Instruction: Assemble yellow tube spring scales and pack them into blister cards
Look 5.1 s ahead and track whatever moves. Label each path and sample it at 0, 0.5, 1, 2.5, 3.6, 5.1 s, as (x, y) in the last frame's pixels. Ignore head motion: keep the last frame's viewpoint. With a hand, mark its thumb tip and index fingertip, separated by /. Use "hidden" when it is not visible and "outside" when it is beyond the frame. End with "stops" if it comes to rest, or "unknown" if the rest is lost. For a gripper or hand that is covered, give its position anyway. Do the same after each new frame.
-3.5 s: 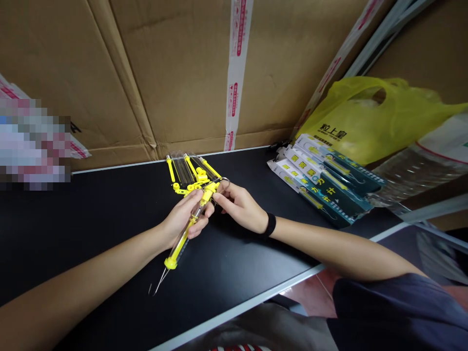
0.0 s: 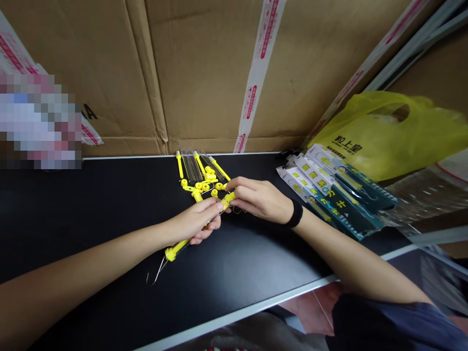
yellow tube spring scale: (200, 226) (200, 231) (200, 233) (201, 227) (208, 228) (224, 201)
left hand: (227, 202)/(227, 213) (227, 210)/(226, 220) (230, 211)/(226, 220) (227, 208)/(223, 215) (225, 200)/(232, 213) (228, 199)/(228, 191)
right hand: (232, 203)/(235, 204) (228, 203)/(236, 209) (229, 204)/(238, 208) (229, 199)/(231, 198) (235, 199)/(227, 192) (242, 180)/(229, 179)

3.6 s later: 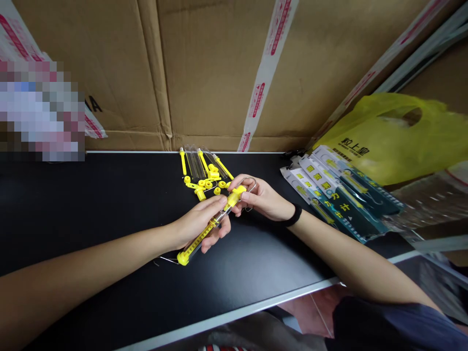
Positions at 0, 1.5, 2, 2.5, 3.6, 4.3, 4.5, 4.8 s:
yellow tube spring scale: (211, 225) (228, 199) (244, 195) (250, 186) (255, 186) (253, 190) (256, 188) (255, 182)
left hand: (229, 199)/(235, 211) (233, 197)/(232, 189) (246, 222)/(238, 211) (246, 236)/(240, 217) (245, 235)/(244, 241) (246, 241)/(229, 241) (244, 239)/(229, 239) (245, 226)/(225, 238)
right hand: (240, 197)/(231, 191) (248, 179)/(234, 177) (254, 163)/(233, 165) (256, 164)/(242, 168) (264, 160)/(245, 165) (245, 180)/(242, 176) (245, 179)/(243, 177) (261, 166)/(243, 175)

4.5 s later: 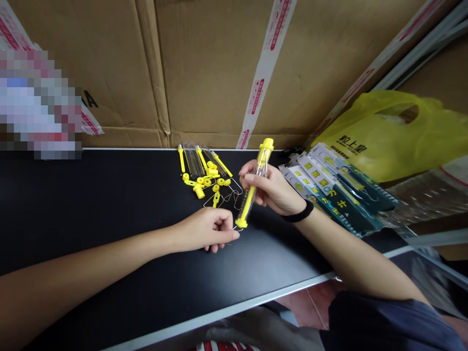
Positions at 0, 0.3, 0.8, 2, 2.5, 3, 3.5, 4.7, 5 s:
yellow tube spring scale: (254, 185) (253, 179) (249, 181) (245, 180) (238, 175) (257, 174) (257, 177) (258, 171) (238, 188)
left hand: (242, 236)/(227, 236) (243, 223)/(224, 235) (241, 214)/(217, 238) (235, 204)/(222, 213) (230, 198)/(222, 209) (237, 230)/(243, 192) (241, 256)/(256, 252) (234, 225)/(243, 216) (229, 205)/(224, 184)
right hand: (243, 176)/(242, 175) (259, 163)/(242, 172) (257, 160)/(252, 169) (267, 152)/(274, 130) (268, 155)/(260, 141) (267, 143)/(262, 156) (273, 139)/(259, 159) (280, 137)/(264, 153) (246, 171)/(245, 170)

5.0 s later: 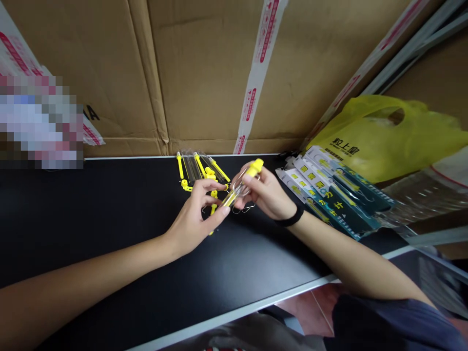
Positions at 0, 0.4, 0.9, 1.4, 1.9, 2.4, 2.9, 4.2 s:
yellow tube spring scale: (235, 193) (220, 198) (225, 197) (209, 174) (199, 210) (205, 226) (214, 242) (205, 223)
white and teal packaging box: (334, 192) (334, 192) (326, 190) (274, 201) (258, 215) (260, 218) (261, 217) (280, 209)
left hand: (226, 209)/(221, 189) (222, 204)/(225, 193) (225, 208)/(227, 198) (210, 190)/(212, 189) (198, 220)/(200, 216) (202, 238)/(206, 226) (210, 254)/(216, 240) (202, 232)/(204, 232)
right hand: (241, 176)/(241, 175) (262, 158)/(250, 161) (309, 176)/(319, 171) (244, 195)/(241, 186) (230, 219)/(222, 207) (224, 218)/(213, 208) (214, 240)/(206, 214) (229, 221)/(225, 202)

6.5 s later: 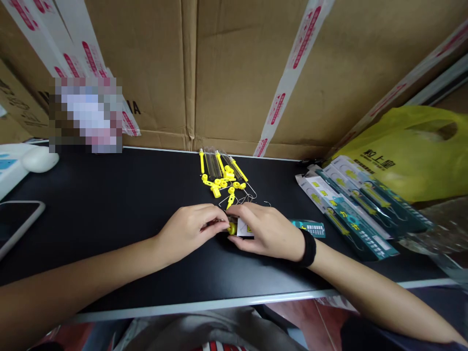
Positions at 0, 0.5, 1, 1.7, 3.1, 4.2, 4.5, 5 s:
white and teal packaging box: (280, 228) (280, 231) (273, 228) (264, 218) stops
left hand: (227, 224)/(226, 227) (228, 232)/(230, 235) (222, 220)/(224, 223) (215, 216)/(212, 198) (216, 218)/(219, 212) (214, 208)/(214, 207) (216, 212)/(217, 216) (212, 210)/(217, 200)
right hand: (230, 237)/(228, 217) (228, 241)/(224, 217) (224, 246)/(224, 205) (234, 220)/(235, 207) (233, 222)/(233, 208) stops

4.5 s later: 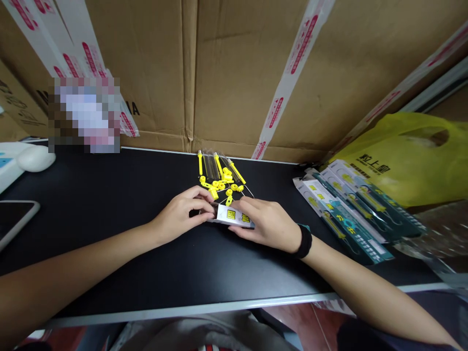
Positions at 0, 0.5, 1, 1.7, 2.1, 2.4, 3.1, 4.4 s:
white and teal packaging box: (260, 222) (261, 221) (259, 224) (259, 219) (259, 220) (257, 223) (259, 223) (246, 215)
left hand: (213, 215)/(215, 218) (210, 213)/(215, 202) (210, 218)/(212, 219) (204, 195)/(202, 199) (216, 202)/(208, 210) (216, 208)/(207, 218) (215, 208)/(204, 218) (206, 196)/(196, 198)
right hand: (231, 226)/(232, 212) (232, 227)/(231, 211) (230, 230)/(229, 214) (230, 222)/(230, 205) (230, 224)/(229, 206) (227, 227)/(226, 210) (228, 226)/(228, 209) (230, 224)/(228, 200)

